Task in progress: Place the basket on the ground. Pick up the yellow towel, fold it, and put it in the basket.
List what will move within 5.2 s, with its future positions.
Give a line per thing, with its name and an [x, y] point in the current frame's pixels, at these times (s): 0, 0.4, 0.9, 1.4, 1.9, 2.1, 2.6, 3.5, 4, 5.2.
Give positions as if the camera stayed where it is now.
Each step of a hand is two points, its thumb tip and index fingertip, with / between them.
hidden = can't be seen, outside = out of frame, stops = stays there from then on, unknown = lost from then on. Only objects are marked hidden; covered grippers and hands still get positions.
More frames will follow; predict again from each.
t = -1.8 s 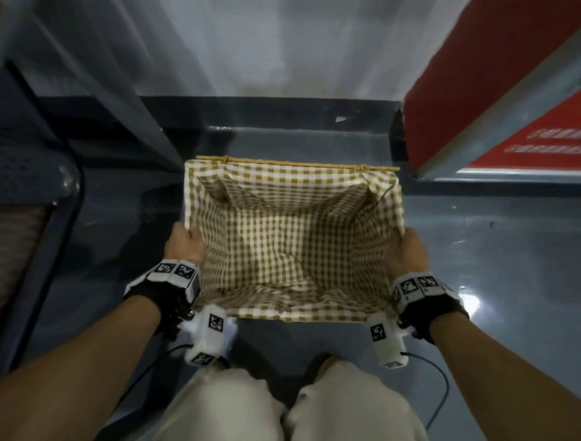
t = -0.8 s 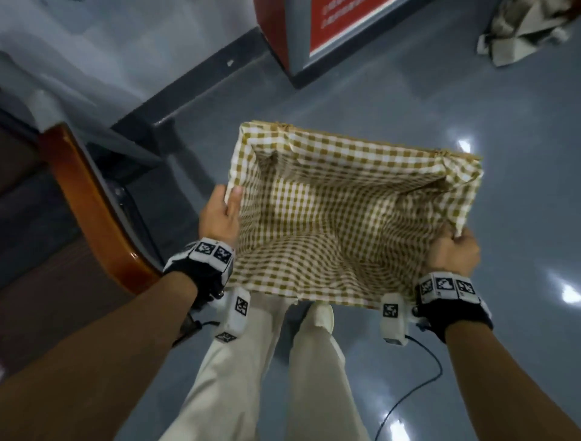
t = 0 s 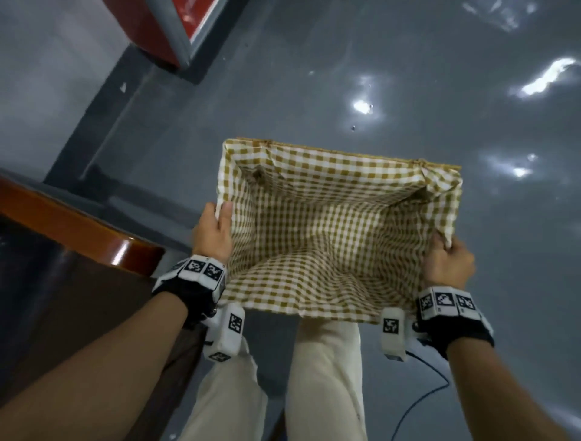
basket with checkered cloth lining: [338, 232] [346, 330] [339, 337] [325, 334] [271, 438] [271, 438] [271, 438] hidden hidden hidden
left hand: [228, 201]/[225, 221] [240, 264]/[236, 281] [278, 284]/[277, 290] [277, 290]/[272, 292] [186, 361]/[193, 357] outside outside outside outside outside
right hand: [441, 232]/[431, 243] [450, 348]/[439, 356] [405, 356]/[399, 357] [381, 350]/[381, 352] [280, 366]/[283, 362] [117, 426]/[128, 417] outside outside outside [111, 428]/[98, 408]

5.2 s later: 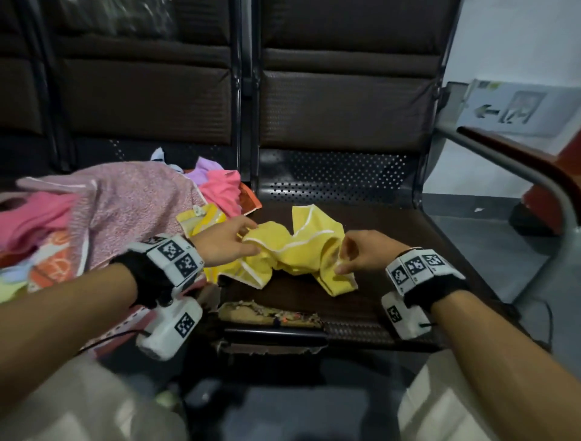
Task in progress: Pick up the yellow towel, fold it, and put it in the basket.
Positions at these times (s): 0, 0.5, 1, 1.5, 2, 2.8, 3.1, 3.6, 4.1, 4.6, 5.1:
yellow towel: [290, 250] [284, 238] [291, 211] [288, 233] [310, 215] [292, 228] [286, 225] [287, 228] [280, 223] [231, 243] [242, 242]
left hand: [261, 247]/[258, 226] [272, 250]/[273, 243] [289, 180]/[284, 184] [281, 174]/[294, 187] [284, 221]/[279, 206] [279, 242]/[271, 247] [268, 183]/[269, 186] [281, 173]/[290, 180] [263, 166]/[270, 178] [162, 171]/[177, 183] [163, 167]/[169, 174]
right hand: [333, 274]/[344, 255] [335, 245]/[339, 246] [343, 174]/[337, 176] [291, 211]/[305, 225] [322, 174]/[328, 192] [319, 201]/[302, 195] [302, 210]/[303, 211] [295, 176]/[296, 181] [290, 181]/[310, 194] [309, 233]/[332, 232] [331, 223]/[334, 220]

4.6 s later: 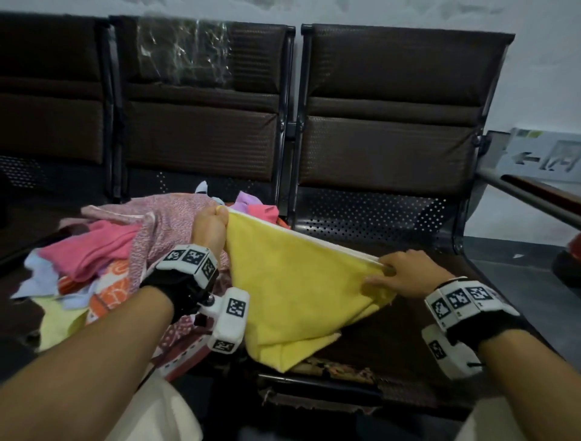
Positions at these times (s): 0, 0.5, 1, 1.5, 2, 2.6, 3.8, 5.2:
yellow towel: [290, 286] [301, 284] [313, 282] [374, 224] [353, 270] [341, 299] [344, 297] [356, 229]
left hand: [221, 209]/[233, 221] [223, 205]/[225, 211] [238, 202]/[246, 210] [234, 91]/[244, 105] [270, 170]/[274, 181] [314, 210]/[320, 213] [326, 219]/[339, 220] [312, 119]/[319, 119]
right hand: [361, 278]/[381, 278] [383, 269]/[386, 266] [408, 255]/[413, 254] [510, 128]/[508, 141] [439, 195]/[436, 205] [361, 243]/[357, 238] [345, 223]/[353, 241] [410, 114]/[408, 111]

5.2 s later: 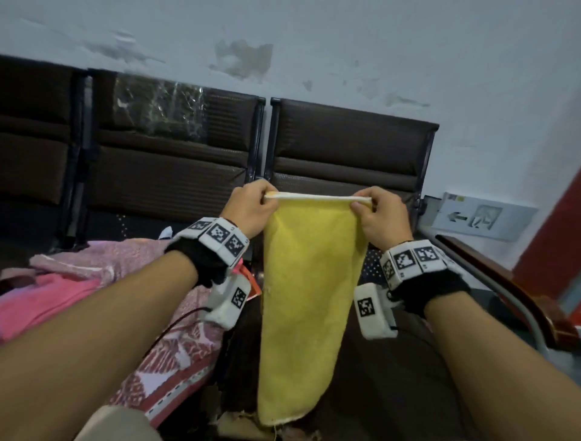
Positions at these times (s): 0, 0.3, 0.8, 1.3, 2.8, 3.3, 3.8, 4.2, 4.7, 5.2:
yellow towel: [309, 296] [329, 224] [326, 383] [321, 345] [307, 343] [303, 343] [338, 316] [555, 391] outside outside
left hand: [273, 198]/[279, 197] [293, 161]/[303, 154] [287, 349]/[297, 341] [287, 296]/[291, 288] [280, 333]/[281, 327] [277, 328]/[276, 323] [343, 329]/[320, 260] [579, 404]/[527, 383] outside outside
right hand: [353, 200]/[351, 197] [380, 173]/[379, 173] [364, 362]/[364, 359] [345, 339]/[351, 328] [334, 340]/[337, 332] [325, 332]/[344, 341] [348, 295]/[358, 282] outside outside outside

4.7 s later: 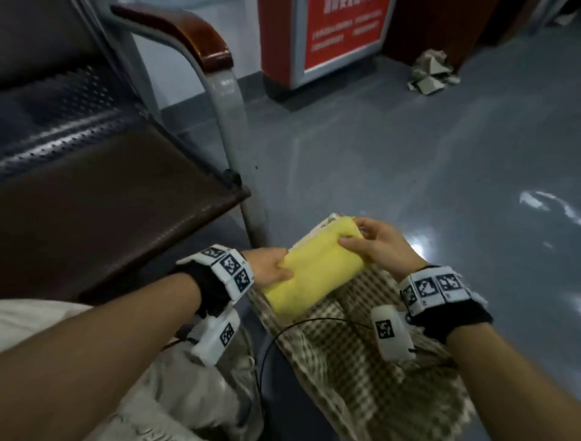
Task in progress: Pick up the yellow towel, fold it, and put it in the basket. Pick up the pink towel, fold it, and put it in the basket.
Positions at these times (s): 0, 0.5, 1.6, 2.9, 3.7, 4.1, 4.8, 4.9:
yellow towel: [315, 268] [299, 301] hidden hidden hidden hidden hidden hidden
left hand: [294, 271]/[289, 264] [284, 287]/[287, 285] outside outside outside outside outside outside
right hand: [339, 240]/[340, 230] [317, 273]/[321, 271] outside outside outside outside outside outside

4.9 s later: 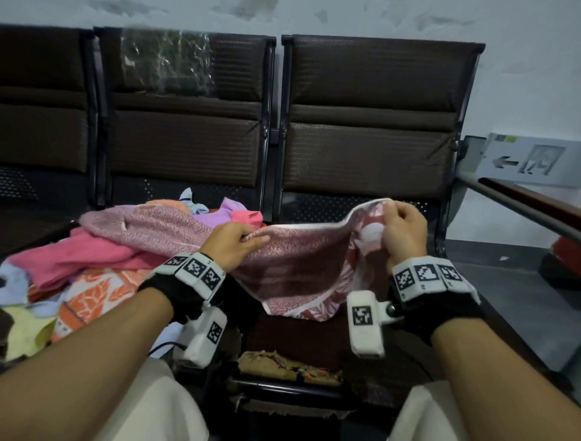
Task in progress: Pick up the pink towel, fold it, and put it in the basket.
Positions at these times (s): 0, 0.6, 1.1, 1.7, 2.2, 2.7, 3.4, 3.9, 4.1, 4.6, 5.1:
pink towel with leaf pattern: [300, 264] [301, 266] [319, 268] [285, 273] [297, 262] [295, 252] [297, 284] [301, 283] [301, 285] [287, 276] [295, 272]
left hand: [271, 239]/[258, 252] [295, 225]/[290, 234] [278, 259]/[277, 252] [291, 262]/[290, 246] [285, 228]/[276, 248] [284, 217]/[289, 211] [302, 245]/[306, 240] [299, 256]/[306, 242] [293, 251]/[300, 242] [222, 212]/[233, 218] [209, 218]/[214, 217]
right hand: [387, 201]/[379, 205] [326, 209]/[336, 235] [380, 195]/[380, 219] [302, 266]/[303, 268] [335, 232]/[342, 230] [331, 230]/[327, 219] [298, 248]/[305, 250] [301, 243]/[308, 245] [301, 245]/[315, 249] [350, 288]/[366, 287] [387, 245]/[391, 245]

